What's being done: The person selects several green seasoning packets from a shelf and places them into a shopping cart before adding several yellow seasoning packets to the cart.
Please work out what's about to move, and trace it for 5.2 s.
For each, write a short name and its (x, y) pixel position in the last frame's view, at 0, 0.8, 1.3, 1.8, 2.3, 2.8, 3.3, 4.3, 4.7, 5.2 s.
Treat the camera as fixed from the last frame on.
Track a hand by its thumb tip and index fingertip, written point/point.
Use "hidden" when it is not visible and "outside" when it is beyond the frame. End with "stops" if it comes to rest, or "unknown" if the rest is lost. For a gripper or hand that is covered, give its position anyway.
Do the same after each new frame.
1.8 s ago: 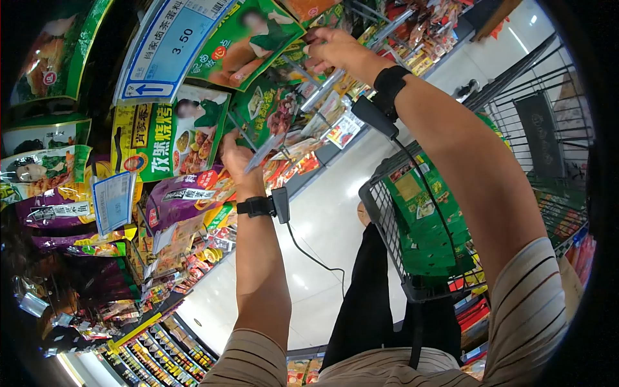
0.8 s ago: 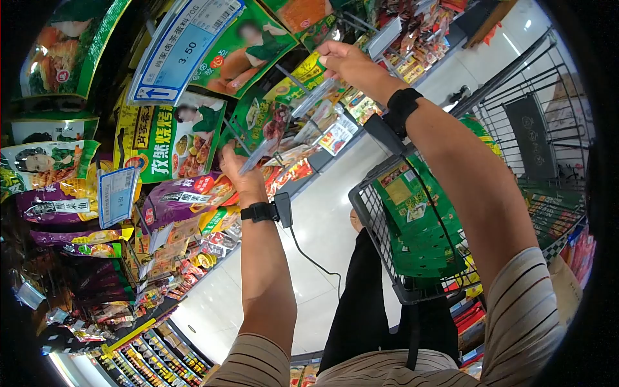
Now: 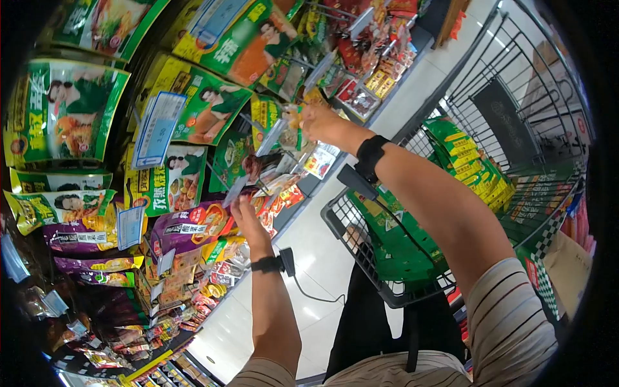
bunch of green and yellow seasoning packets: (60, 208) (60, 208) (60, 208) (60, 208) (60, 208) (60, 208) (60, 208) (60, 208) (53, 209) (60, 192)
left hand: (242, 199)/(242, 195) (360, 195)/(341, 178) (366, 202)/(341, 178) (287, 254)/(261, 237) (143, 241)/(117, 235) (136, 239)/(111, 230) (58, 250)/(51, 237) (44, 234)/(55, 204) (33, 246)/(46, 205) (32, 215)/(41, 193)
right hand: (298, 124)/(299, 122) (479, 214)/(473, 204) (469, 274)/(459, 261) (447, 296)/(436, 285) (426, 317)/(417, 303) (396, 328)/(386, 313) (326, 361)/(324, 339) (314, 364)/(314, 339) (275, 367)/(278, 342) (258, 367)/(261, 350)

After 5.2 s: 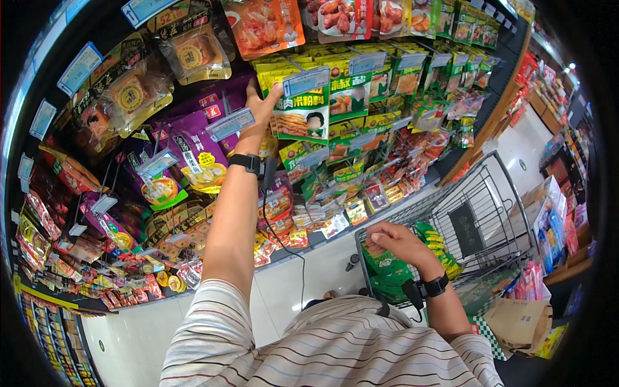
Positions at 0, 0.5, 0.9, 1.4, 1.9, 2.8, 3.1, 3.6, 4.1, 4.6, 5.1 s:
bunch of green and yellow seasoning packets: (300, 104) (301, 104) (301, 106) (299, 109) (299, 117) (304, 119) (310, 123) (347, 151) (413, 205) (429, 250) (437, 253)
left hand: (281, 85)/(253, 79) (281, 92)/(263, 85) (293, 98)/(281, 84) (286, 94)/(284, 87) (287, 99)/(284, 93) (289, 99)/(289, 92) (295, 101)/(297, 94) (341, 130)/(342, 122) (409, 188)/(406, 182) (432, 236)/(431, 231) (396, 243)/(394, 241)
right hand: (374, 237)/(369, 237) (370, 236)/(364, 234) (370, 238)/(364, 238) (373, 242)/(366, 242) (367, 161)/(361, 159) (329, 101)/(325, 96) (336, 105)/(331, 105) (372, 149)/(376, 147) (439, 205)/(434, 200) (440, 242)/(438, 239) (446, 252)/(445, 252)

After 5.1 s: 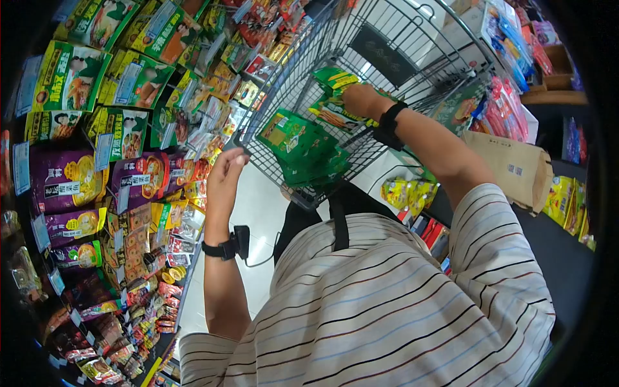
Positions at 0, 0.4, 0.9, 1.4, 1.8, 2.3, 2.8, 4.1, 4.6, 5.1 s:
bunch of green and yellow seasoning packets: (339, 112) (346, 124) (346, 139) (345, 138) (345, 138) hidden hidden hidden hidden hidden
second bunch of green and yellow seasoning packets: hidden hidden hidden hidden (54, 121) (54, 121) (62, 109) (65, 108) (65, 105) (54, 113)
left hand: (240, 158)/(242, 151) (245, 181)/(247, 176) (253, 182)/(255, 178) (190, 179)/(195, 172) (64, 160)/(62, 153) (28, 148)/(23, 149) (21, 124)/(14, 129) (26, 124)/(22, 125) (27, 125)/(27, 125) (26, 133)/(28, 131)
right hand: (352, 105)/(352, 104) (356, 117)/(357, 117) (358, 147)/(360, 146) (339, 108)/(342, 111) (295, 132)/(291, 134) (236, 152)/(236, 153) (218, 171)/(218, 167) (227, 176)/(227, 179) (234, 183)/(231, 184) (232, 186)/(229, 186)

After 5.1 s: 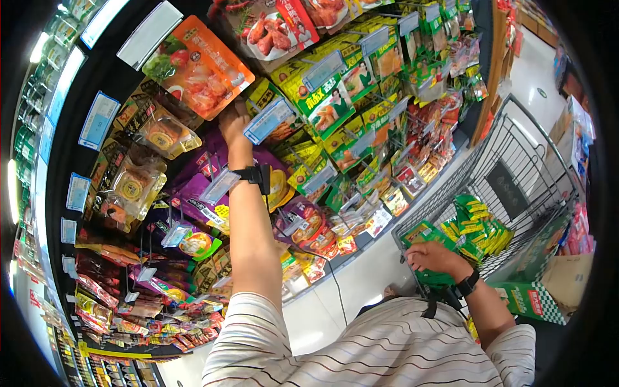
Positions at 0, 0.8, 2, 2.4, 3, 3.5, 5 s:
second bunch of green and yellow seasoning packets: (273, 113) (270, 114) (289, 137) (292, 133) (291, 136) (302, 149) (472, 228)
left hand: (243, 100)/(238, 101) (247, 106)/(240, 106) (262, 133)/(259, 124) (263, 131)/(260, 126) (262, 132)/(262, 122) (277, 145)/(276, 139) (477, 205)/(476, 196)
right hand: (412, 259)/(408, 259) (412, 261)/(408, 262) (350, 172)/(345, 172) (363, 178)/(355, 179) (378, 189)/(369, 192) (377, 189)/(368, 191) (487, 213)/(484, 210)

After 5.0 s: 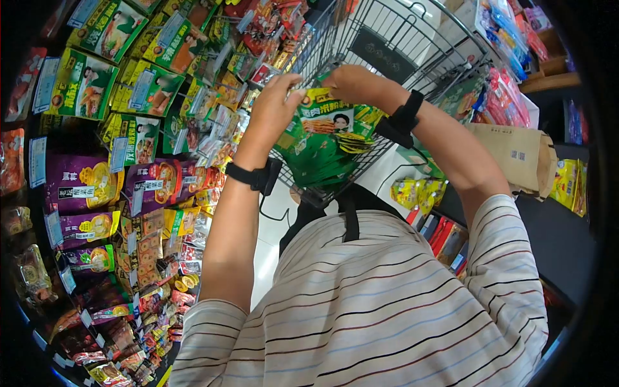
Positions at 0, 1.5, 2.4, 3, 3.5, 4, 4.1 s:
second bunch of green and yellow seasoning packets: (325, 113) (344, 134) (334, 129) (336, 120) stops
small bunch of yellow-topped seasoning packets: hidden (314, 100) (314, 100) (308, 101) (318, 98) (353, 77) (355, 77)
left hand: (302, 90)/(297, 79) (281, 180)/(277, 177) (319, 93)/(314, 100) (310, 99)/(305, 107) (320, 100)/(321, 101) (362, 85)/(366, 90) (369, 85)/(371, 93)
right hand: (333, 93)/(329, 90) (345, 118)/(344, 118) (356, 108)/(352, 102) (402, 82)/(400, 79) (390, 59)/(387, 60) (371, 60)/(370, 62) (367, 64)/(368, 66)

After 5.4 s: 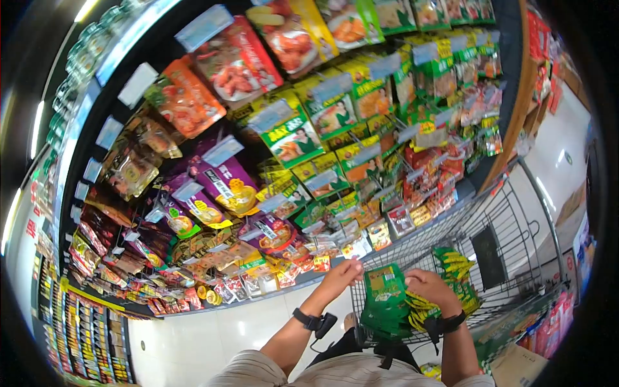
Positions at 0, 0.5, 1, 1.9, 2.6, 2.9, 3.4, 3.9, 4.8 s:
left hand: (358, 266)/(362, 266) (256, 202)/(262, 194) (258, 135)/(257, 130) unknown
right hand: (408, 283)/(407, 279) (361, 285)/(363, 279) (350, 284)/(354, 277) (343, 277)/(346, 271) (338, 280)/(345, 275) (338, 281)/(345, 276) (335, 275)/(342, 271) (318, 243)/(324, 244) (321, 242)/(325, 243)

